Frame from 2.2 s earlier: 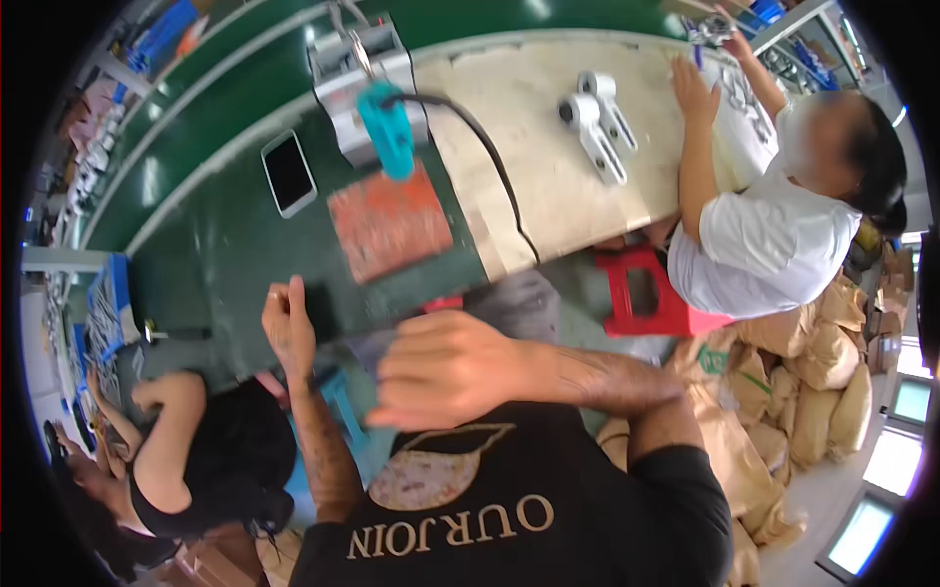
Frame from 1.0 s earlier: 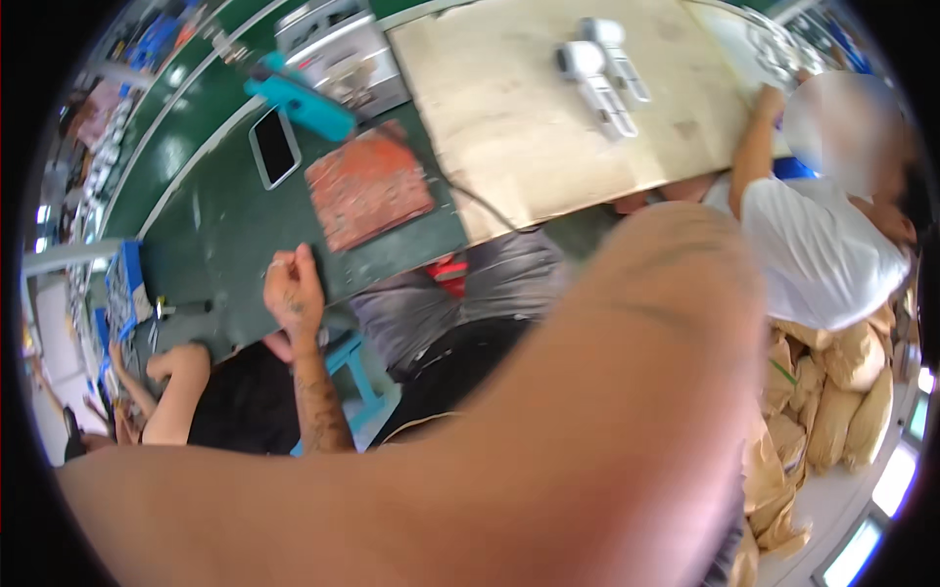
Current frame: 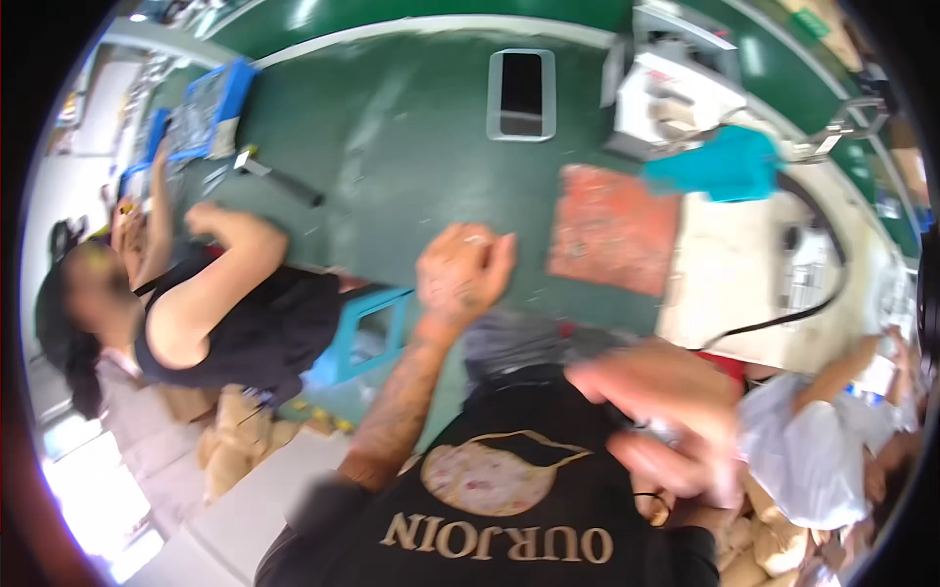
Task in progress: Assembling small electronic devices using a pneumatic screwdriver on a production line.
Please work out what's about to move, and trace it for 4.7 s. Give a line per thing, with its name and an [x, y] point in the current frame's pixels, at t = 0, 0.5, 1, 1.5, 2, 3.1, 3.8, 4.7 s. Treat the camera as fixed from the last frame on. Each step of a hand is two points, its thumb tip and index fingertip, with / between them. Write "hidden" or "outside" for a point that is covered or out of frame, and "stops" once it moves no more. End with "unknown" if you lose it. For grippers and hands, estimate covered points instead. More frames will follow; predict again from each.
teal powered screwdriver: [717, 166] [723, 152] [842, 337] [855, 408] [849, 320] [765, 106] [792, 170] [775, 158]
white handheld device: [797, 261] [797, 261] [797, 261] [793, 255] [705, 249] [675, 216] [680, 216] [682, 212]
left hand: [506, 239]/[491, 255] [495, 230]/[482, 247] [757, 268]/[740, 249] [791, 286]/[777, 261] [686, 266]/[684, 244] [670, 238]/[668, 199] stops
right hand: [599, 427]/[601, 392] [670, 166]/[680, 126] [797, 308]/[806, 288] [827, 383]/[839, 355] [837, 344]/[803, 277] [722, 101]/[705, 96] [747, 162]/[728, 142] [731, 151]/[716, 153]

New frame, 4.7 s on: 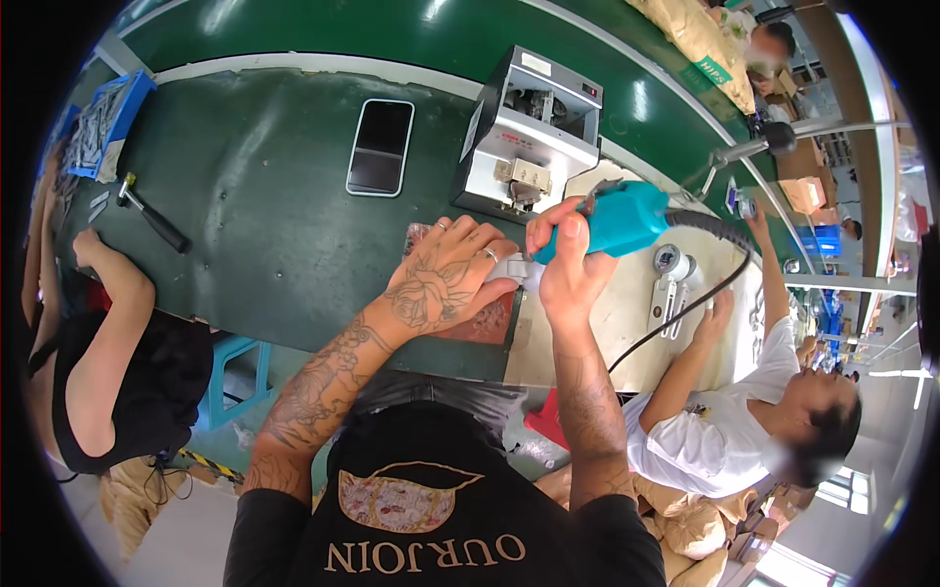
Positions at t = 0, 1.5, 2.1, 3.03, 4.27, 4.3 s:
teal powered screwdriver: [609, 223] [614, 265] [621, 297] [642, 417] [609, 173] [609, 173]
white handheld device: [513, 270] [510, 273] [506, 290] [96, 238] stops
white handheld device: [662, 286] [662, 286] [662, 286] [662, 278] [511, 284] [512, 283]
left hand: [508, 286]/[507, 248] [493, 279]/[509, 249] [484, 307]/[499, 283] [673, 304]/[646, 274] [508, 298]/[508, 260] [508, 298]/[508, 259]
right hand: [566, 212]/[554, 210] [569, 251]/[557, 242] [588, 296]/[573, 272] [600, 420]/[604, 381] [566, 151]/[554, 150] [566, 151]/[553, 151]

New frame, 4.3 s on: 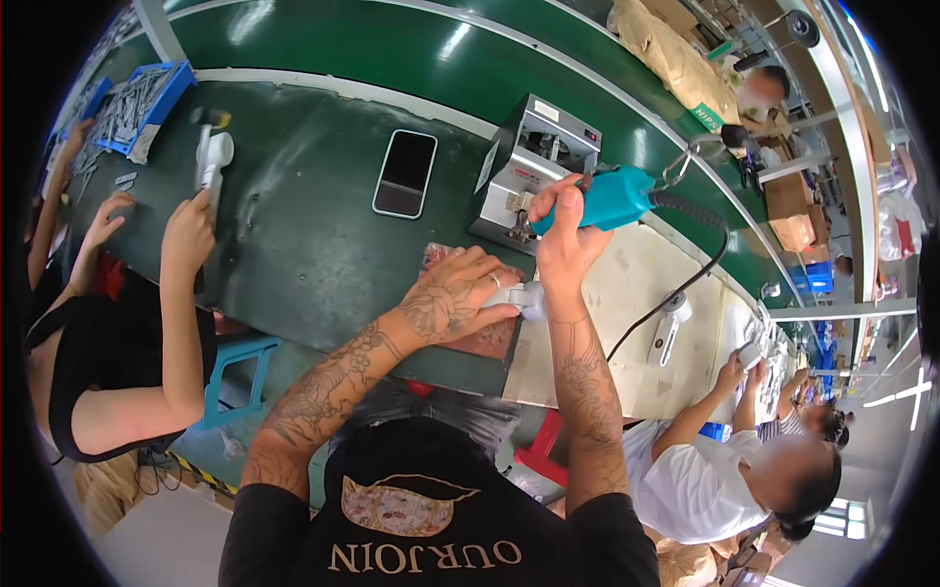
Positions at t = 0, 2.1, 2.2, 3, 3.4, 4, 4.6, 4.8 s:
teal powered screwdriver: [602, 203] [593, 205] [599, 213] [607, 285] [603, 279] [602, 382] [623, 399] [640, 351]
white handheld device: [515, 299] [509, 297] [509, 296] [510, 295] [502, 300] [185, 180] stops
white handheld device: [670, 326] [670, 326] [670, 326] [670, 326] [670, 326] [670, 326] [657, 302] [610, 301]
left hand: [510, 315]/[512, 281] [503, 306]/[511, 277] [502, 305]/[510, 277] [500, 303]/[508, 279] [500, 312]/[508, 288] [559, 286]/[558, 260] [642, 309]/[638, 295] [589, 312]/[595, 290]
right hand: [566, 183]/[556, 184] [559, 189]/[552, 190] [565, 199]/[556, 199] [571, 275]/[554, 272] [571, 272]/[558, 269] [567, 387]/[567, 358] [589, 391]/[602, 368] [616, 349]/[609, 336]

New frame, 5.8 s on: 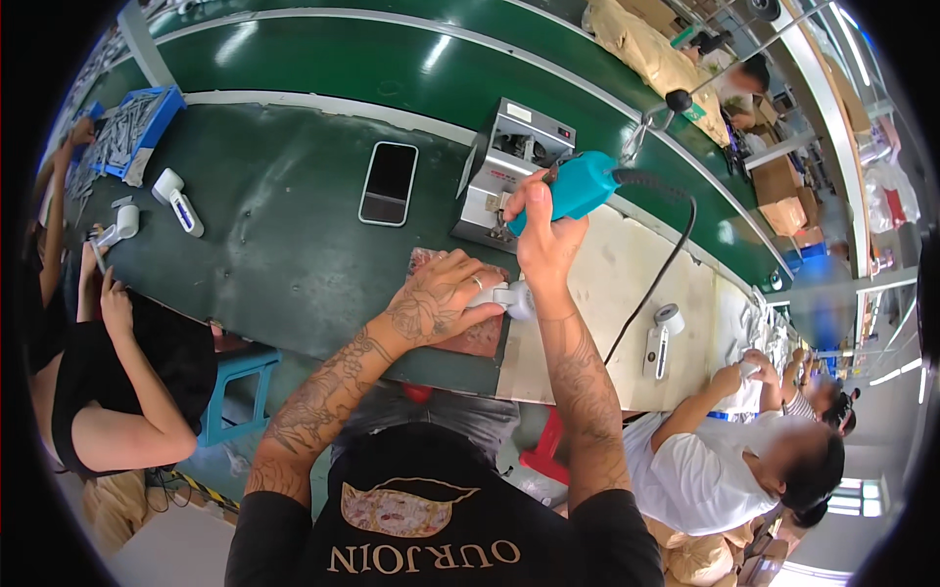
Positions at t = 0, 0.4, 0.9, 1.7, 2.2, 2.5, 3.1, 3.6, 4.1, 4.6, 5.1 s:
teal powered screwdriver: [570, 191] [596, 248] [583, 245] [581, 195] [602, 265] [598, 270] [586, 272] [587, 283] [577, 363] [602, 415] [658, 358]
white handheld device: [502, 298] [503, 298] [501, 297] [503, 300] [500, 296] [500, 296] [498, 297] [489, 313] [209, 187] stops
white handheld device: [661, 339] [661, 339] [661, 339] [661, 339] [661, 339] [661, 339] [661, 339] [661, 339] [661, 339] [653, 333] [588, 303]
left hand: [497, 311]/[499, 276] [495, 312]/[497, 275] [491, 310]/[498, 280] [472, 315]/[499, 276] [469, 313]/[499, 273] [470, 315]/[499, 273] [476, 314]/[499, 275] [476, 324]/[490, 298] [438, 259]/[436, 241] [660, 346]/[637, 316] [569, 321]/[562, 300]
right hand: [536, 183]/[527, 188] [556, 236]/[547, 227] [543, 239]/[536, 241] [544, 176]/[535, 185] [564, 251]/[553, 241] [559, 258]/[548, 249] [545, 266]/[538, 262] [553, 284]/[539, 275] [540, 373]/[547, 350] [570, 418]/[579, 395] [627, 352]/[621, 336]

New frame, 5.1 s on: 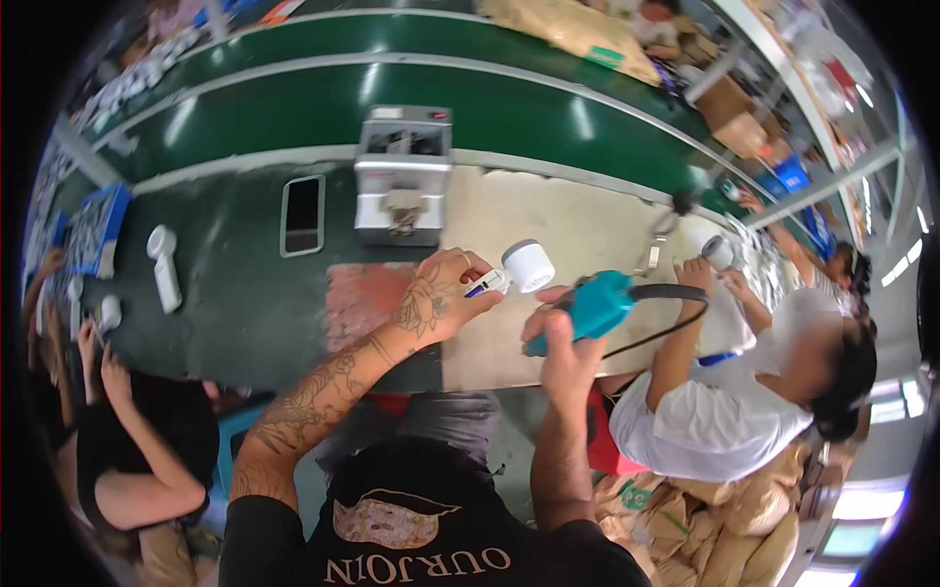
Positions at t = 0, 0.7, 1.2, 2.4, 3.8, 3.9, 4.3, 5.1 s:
teal powered screwdriver: [590, 308] [483, 183] [437, 157] [461, 219] [469, 230] [477, 234] [475, 246] [548, 317]
white handheld device: [507, 273] [414, 302] [406, 295] [402, 293] [388, 289] [389, 289] [386, 290] [354, 307]
left hand: [496, 297]/[486, 278] [417, 310]/[409, 294] [408, 290]/[409, 283] [406, 291]/[406, 286] [398, 284]/[401, 277] [399, 284]/[403, 277] [399, 283]/[404, 276] [371, 324]/[367, 313]
right hand: [546, 310]/[543, 296] [433, 184]/[429, 179] [395, 160]/[400, 164] [419, 227]/[422, 238] [422, 233]/[424, 230] [426, 238]/[428, 233] [427, 250]/[430, 251] [563, 323]/[512, 295]

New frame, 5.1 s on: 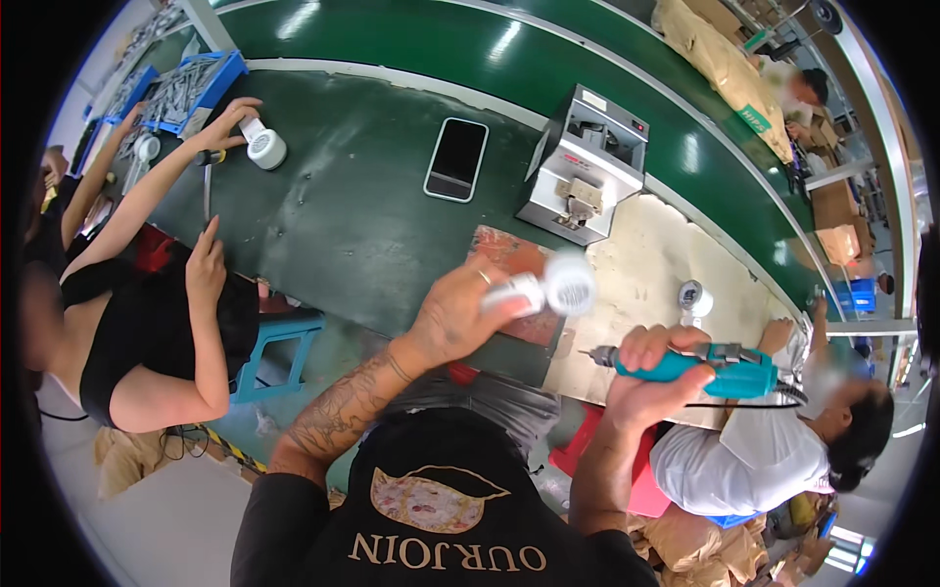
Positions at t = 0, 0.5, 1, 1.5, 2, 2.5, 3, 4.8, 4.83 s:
teal powered screwdriver: [702, 370] [677, 379] [672, 374] [675, 385] [685, 399] [690, 446] [689, 402] [659, 246] [658, 247]
white handheld device: [538, 289] [333, 178] [331, 171] [281, 146] [292, 147] stops
white handheld device: [692, 310] [692, 310] [692, 310] [692, 310] [692, 310] [693, 319] [684, 314] [565, 284] [565, 284]
left hand: [515, 302]/[506, 286] [317, 171]/[350, 195] [307, 180]/[355, 189] [287, 145]/[298, 138] [416, 162]/[429, 186] [700, 347]/[676, 320] [667, 316]/[668, 295] [557, 307]/[563, 267] [557, 307]/[563, 267]
right hand: [715, 380]/[675, 335] [666, 395]/[644, 341] [657, 388]/[638, 338] [660, 398]/[647, 349] [656, 405]/[649, 361] [660, 450]/[659, 406] [657, 406]/[654, 367] [621, 229]/[612, 224] [619, 230]/[611, 227]

